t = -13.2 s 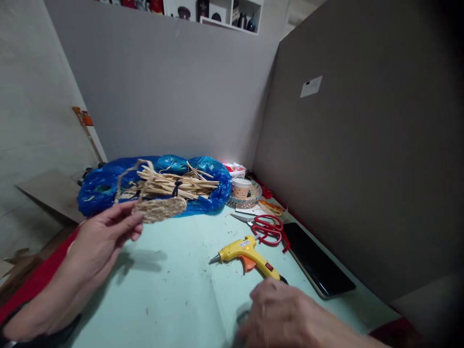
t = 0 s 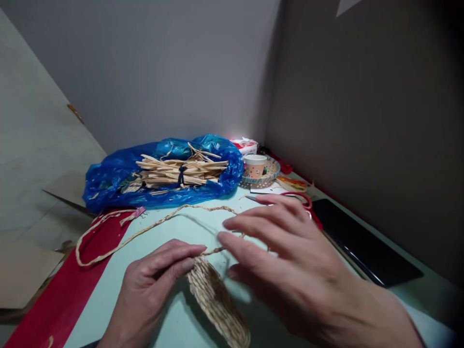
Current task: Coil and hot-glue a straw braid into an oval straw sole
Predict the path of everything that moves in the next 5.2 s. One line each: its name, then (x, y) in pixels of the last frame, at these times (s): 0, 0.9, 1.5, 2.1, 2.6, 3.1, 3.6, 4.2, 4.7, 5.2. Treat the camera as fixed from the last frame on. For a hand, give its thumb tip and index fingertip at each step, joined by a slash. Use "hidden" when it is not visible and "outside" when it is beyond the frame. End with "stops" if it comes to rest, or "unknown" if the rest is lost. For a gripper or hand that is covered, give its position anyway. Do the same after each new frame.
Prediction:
oval coiled straw sole with trailing braid: (216, 302) (212, 284) (211, 286) (208, 286) (208, 271) (206, 272) (201, 277) (204, 273) (212, 261) (212, 263)
left hand: (194, 257)/(205, 253) (195, 254)/(199, 250) (195, 255)/(197, 251) (192, 254)/(194, 249) (191, 247)/(193, 242) (196, 251)/(202, 250) (201, 261)/(206, 258) (164, 245)/(163, 251) (174, 245)/(173, 242) unknown
right hand: (246, 253)/(232, 243) (234, 260)/(234, 290) (228, 271)/(231, 295) (223, 271)/(220, 283) (214, 293)/(214, 271) (219, 287)/(212, 267) (217, 279)/(208, 258) (223, 280)/(214, 253) (227, 274)/(221, 243) (227, 281)/(217, 248)

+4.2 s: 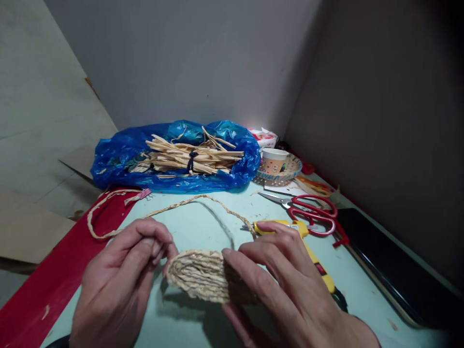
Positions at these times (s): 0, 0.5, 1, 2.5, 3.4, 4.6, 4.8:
oval coiled straw sole with trailing braid: (210, 276) (220, 263) (220, 266) (221, 308) (220, 305) (222, 301) (220, 299)
left hand: (166, 236)/(165, 242) (178, 237)/(177, 233) unknown
right hand: (232, 287)/(224, 254) (237, 281)/(234, 245) (236, 289)/(228, 249) (249, 284)/(235, 289) (235, 286)/(234, 291) (242, 296)/(241, 316) (244, 308)/(236, 312)

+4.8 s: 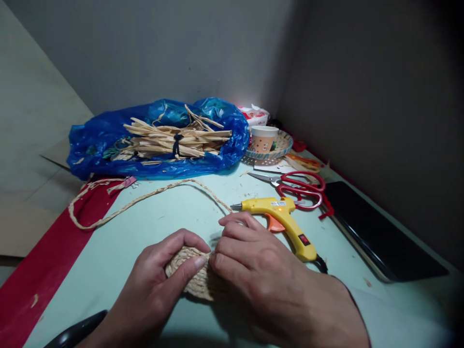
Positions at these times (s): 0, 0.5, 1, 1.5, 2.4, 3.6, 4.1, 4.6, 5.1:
oval coiled straw sole with trailing braid: (202, 276) (186, 251) (194, 255) (195, 267) (185, 259) (197, 259) (204, 285) (203, 290) (198, 291)
left hand: (207, 250)/(206, 259) (178, 230)/(178, 230) (181, 235)/(186, 234) (183, 232)/(188, 240) (206, 263)/(207, 244) (185, 229)/(199, 227) (187, 245)/(194, 245) (190, 247)/(192, 244) (192, 248)/(190, 259)
right hand: (226, 281)/(219, 285) (236, 237)/(226, 222) (189, 281)/(197, 252) (207, 282)/(201, 265) (209, 270)/(194, 264) unknown

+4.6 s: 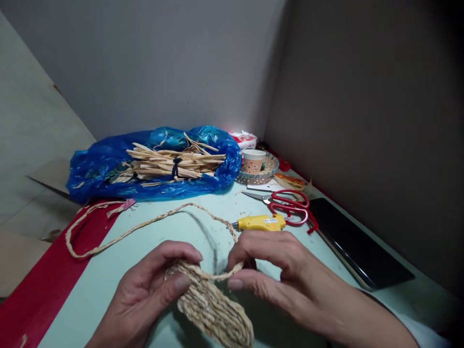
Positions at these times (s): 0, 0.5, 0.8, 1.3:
oval coiled straw sole with trailing braid: (210, 305) (205, 309) (206, 311) (205, 323)
left hand: (197, 266)/(197, 264) (197, 268)/(195, 279) (199, 270)/(197, 282) (200, 264)/(204, 278)
right hand: (228, 278)/(234, 287) (219, 258)/(217, 264) (219, 254)/(214, 258) (218, 264)/(208, 267)

